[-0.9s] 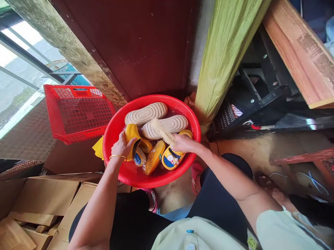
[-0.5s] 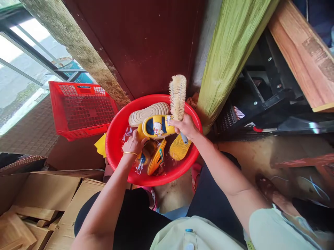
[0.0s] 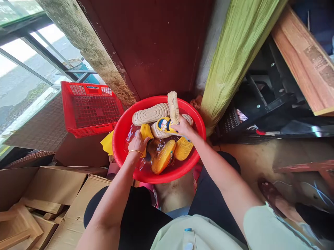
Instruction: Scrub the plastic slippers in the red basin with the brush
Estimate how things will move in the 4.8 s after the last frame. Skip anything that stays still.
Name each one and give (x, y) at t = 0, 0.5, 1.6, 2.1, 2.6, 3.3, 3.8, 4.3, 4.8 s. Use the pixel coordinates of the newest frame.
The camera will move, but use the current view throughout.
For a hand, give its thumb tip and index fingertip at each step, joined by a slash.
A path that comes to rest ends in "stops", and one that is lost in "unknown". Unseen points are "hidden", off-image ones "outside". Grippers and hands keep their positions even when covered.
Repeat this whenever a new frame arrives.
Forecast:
scrub brush with pale bristles: (174, 111) (187, 126) (181, 132) (158, 139) (159, 139) (148, 158) (160, 144) (190, 126) (189, 125)
yellow slipper with teal insole: (164, 156) (164, 156) (159, 150) (147, 151) (144, 149) (140, 145) (134, 146) (136, 141) (125, 155)
left hand: (150, 137)/(140, 132) (152, 146)/(142, 135) (158, 151)/(156, 145) (145, 147)/(150, 144) unknown
right hand: (172, 127)/(172, 121) (182, 141)/(184, 133) (177, 145)/(179, 141) (166, 150)/(162, 142) (168, 150)/(164, 142) (172, 157)/(160, 151) (178, 152)/(166, 146) (188, 135)/(189, 130) (189, 135)/(189, 131)

